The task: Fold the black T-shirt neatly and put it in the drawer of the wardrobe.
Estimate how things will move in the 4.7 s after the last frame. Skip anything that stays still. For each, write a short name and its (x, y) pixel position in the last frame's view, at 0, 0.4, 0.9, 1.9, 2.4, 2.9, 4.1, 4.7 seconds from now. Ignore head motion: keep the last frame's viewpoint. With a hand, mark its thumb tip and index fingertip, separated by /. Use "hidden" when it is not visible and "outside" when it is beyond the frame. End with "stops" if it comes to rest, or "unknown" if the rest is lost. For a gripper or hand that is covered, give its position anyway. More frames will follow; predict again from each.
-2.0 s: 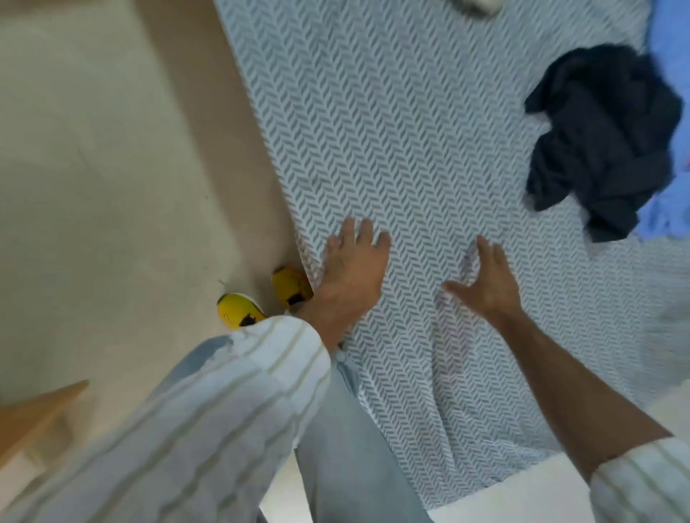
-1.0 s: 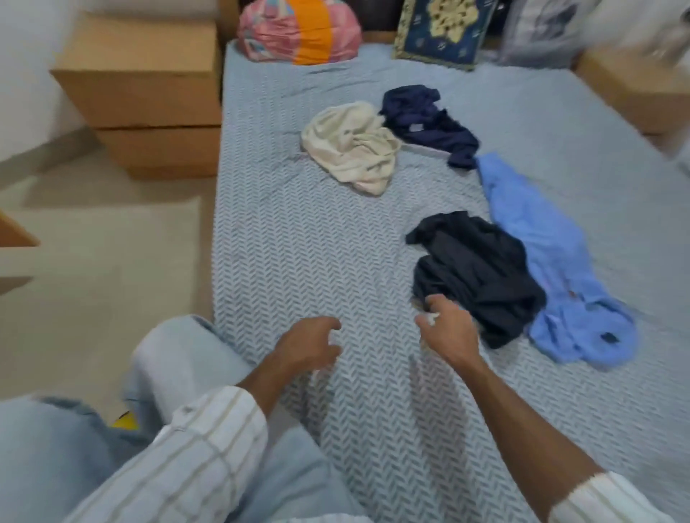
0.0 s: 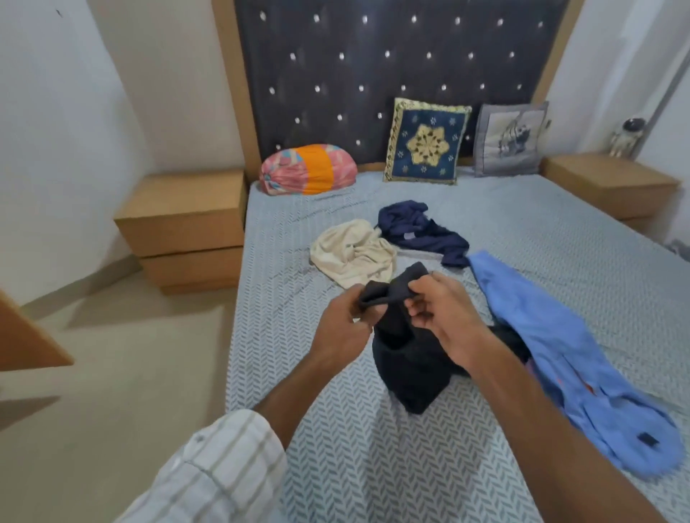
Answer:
black polo T-shirt: (415, 350) (342, 280) (308, 293) (275, 282) (297, 300) (316, 267) (362, 309) (390, 140)
left hand: (382, 305)/(387, 291) (306, 131)/(316, 145) (294, 152)/(308, 163) (216, 133)/(233, 147) (184, 203)/(209, 198) (196, 135)/(182, 140) (257, 234)/(259, 247) (284, 34)/outside
right hand: (409, 287)/(413, 290) (362, 205)/(364, 220) (333, 192)/(367, 180) (335, 284)/(304, 253) (349, 154)/(351, 161) (436, 205)/(449, 186) (499, 230)/(489, 239) (536, 52)/(528, 21)

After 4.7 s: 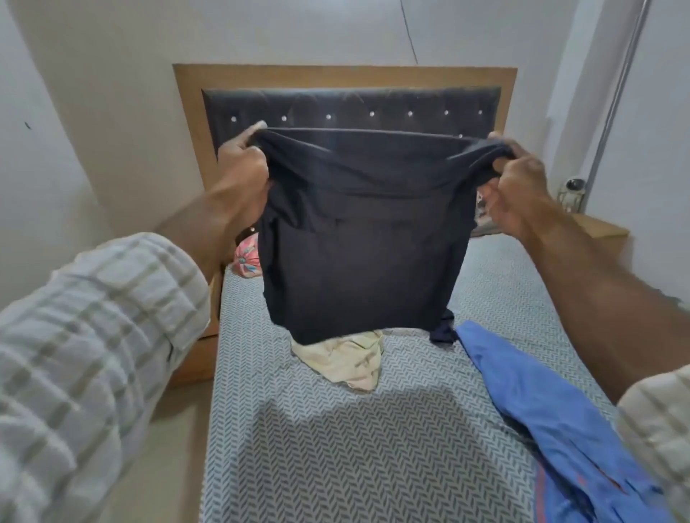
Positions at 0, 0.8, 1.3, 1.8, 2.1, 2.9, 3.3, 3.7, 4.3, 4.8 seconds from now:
black polo T-shirt: (367, 237) (385, 501) outside outside outside outside outside outside outside outside
left hand: (254, 163)/(270, 131) outside outside outside outside outside outside outside outside outside
right hand: (497, 169)/(485, 142) outside outside outside outside outside outside outside outside outside

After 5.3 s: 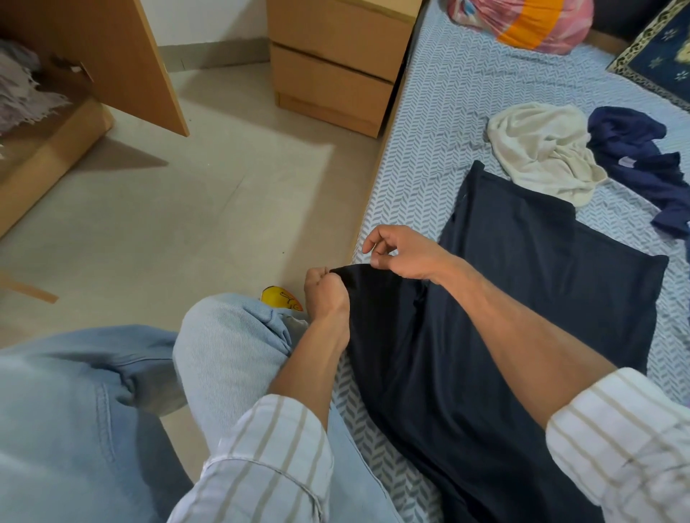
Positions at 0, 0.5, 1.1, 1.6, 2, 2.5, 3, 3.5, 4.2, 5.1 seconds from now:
black polo T-shirt: (523, 350) (524, 342) (530, 350) (537, 364) (546, 361) (527, 340) (512, 330) (509, 325) (497, 318) (520, 349)
left hand: (335, 286)/(339, 275) (323, 294)/(314, 274) (354, 299)/(333, 299) (338, 349)/(310, 315) (357, 348)/(358, 304) (415, 284)/(424, 276) (419, 280)/(418, 283) (420, 273)/(413, 272) (418, 261)/(408, 270) (456, 329)/(463, 312)
right hand: (372, 264)/(365, 254) (393, 256)/(397, 253) (388, 289)/(398, 285) (367, 436)/(367, 428) (401, 369)/(397, 370) (485, 205)/(472, 194) (488, 173)/(491, 173) (487, 166)/(488, 171) (472, 156)/(476, 160) (578, 347)/(577, 330)

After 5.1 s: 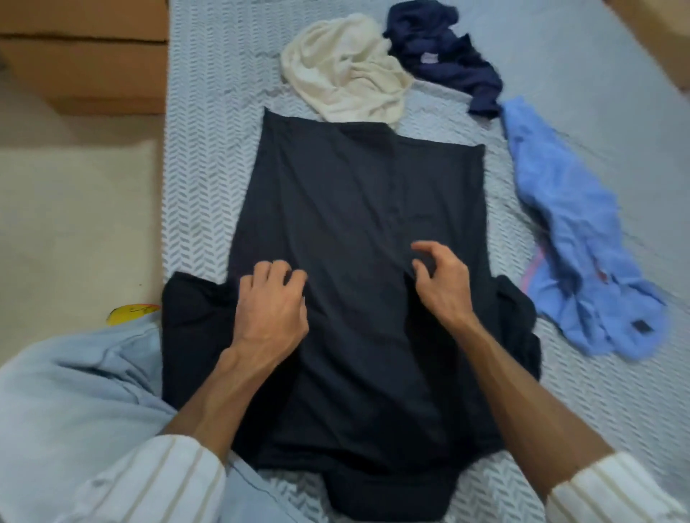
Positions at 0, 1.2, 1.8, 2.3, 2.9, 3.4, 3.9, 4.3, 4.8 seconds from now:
black polo T-shirt: (361, 297) (373, 306) (382, 306) (391, 283) (421, 288) (425, 288) (380, 276) (364, 298) (381, 307)
left hand: (295, 305)/(295, 286) (484, 476)/(467, 422) (494, 445)/(468, 430) (484, 250)/(479, 245) (490, 166)/(471, 152) (497, 153)/(483, 152) (477, 267)/(477, 256) (421, 376)/(426, 349) (451, 382)/(443, 372)
right hand: (416, 266)/(412, 250) (597, 364)/(624, 365) (544, 328)/(538, 319) (509, 302)/(516, 309) (506, 302)/(511, 306) (507, 307)/(511, 308) (507, 309)/(515, 309) (602, 343)/(611, 334) (627, 357)/(621, 365)

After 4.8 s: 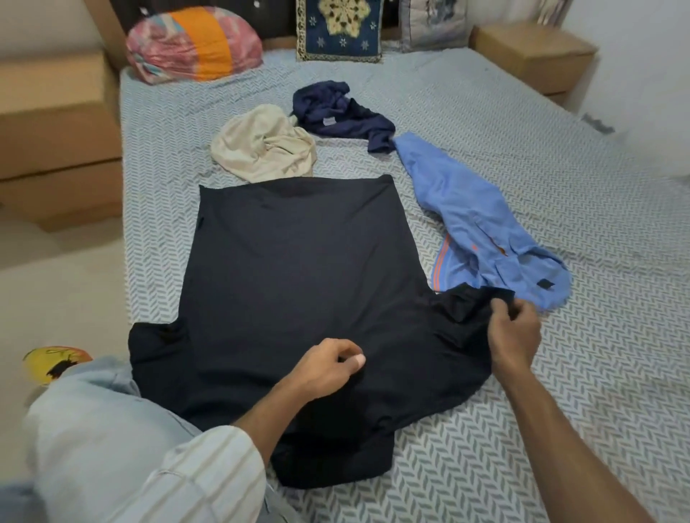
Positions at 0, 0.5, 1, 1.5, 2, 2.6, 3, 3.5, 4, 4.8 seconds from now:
black polo T-shirt: (307, 313) (290, 312) (287, 314) (284, 313) (287, 307) (282, 301) (281, 303) (279, 305) (274, 303) (281, 321)
left hand: (363, 355)/(363, 353) (312, 331)/(311, 336) (290, 342)/(288, 311) (315, 304)/(319, 292) (336, 294)/(330, 302) (317, 304)/(301, 295) (318, 306)/(305, 301) (314, 305)/(302, 305) (312, 300)/(304, 310) (296, 365)/(283, 362)
right hand: (500, 302)/(501, 310) (305, 382)/(306, 356) (380, 392)/(362, 366) (364, 307)/(356, 305) (369, 208)/(370, 203) (315, 182)/(311, 186) (296, 192)/(308, 191) (303, 194)/(296, 194) (310, 234)/(306, 220) (303, 262)/(306, 242)

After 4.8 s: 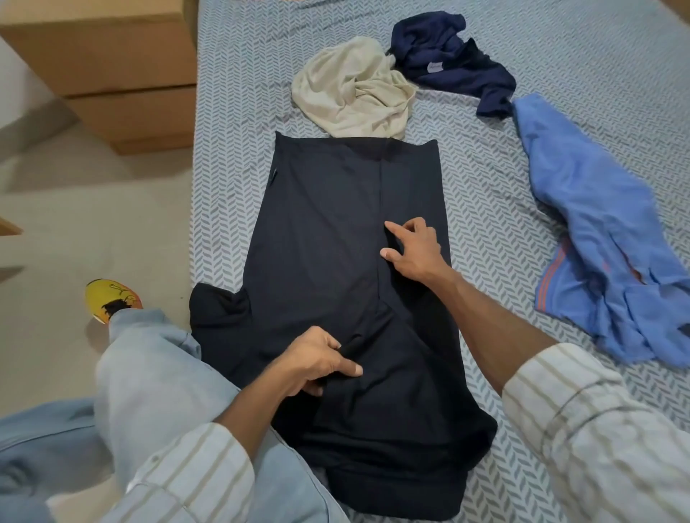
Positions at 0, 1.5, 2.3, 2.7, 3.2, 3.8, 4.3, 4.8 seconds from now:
black polo T-shirt: (350, 313) (355, 300) (372, 304) (386, 301) (388, 301) (388, 301) (387, 316) (382, 334)
left hand: (366, 374)/(348, 361) (274, 280)/(262, 291) (315, 270)/(302, 282) (379, 290)/(368, 296) (382, 297)/(374, 298) (383, 295)/(373, 296) (361, 329)/(353, 317) (392, 417)/(404, 387)
right hand: (383, 247)/(389, 222) (261, 181)/(295, 151) (337, 130)/(339, 131) (386, 164)/(383, 161) (377, 144)/(376, 147) (371, 163)/(388, 139) (372, 298)/(379, 296) (374, 307)/(372, 295)

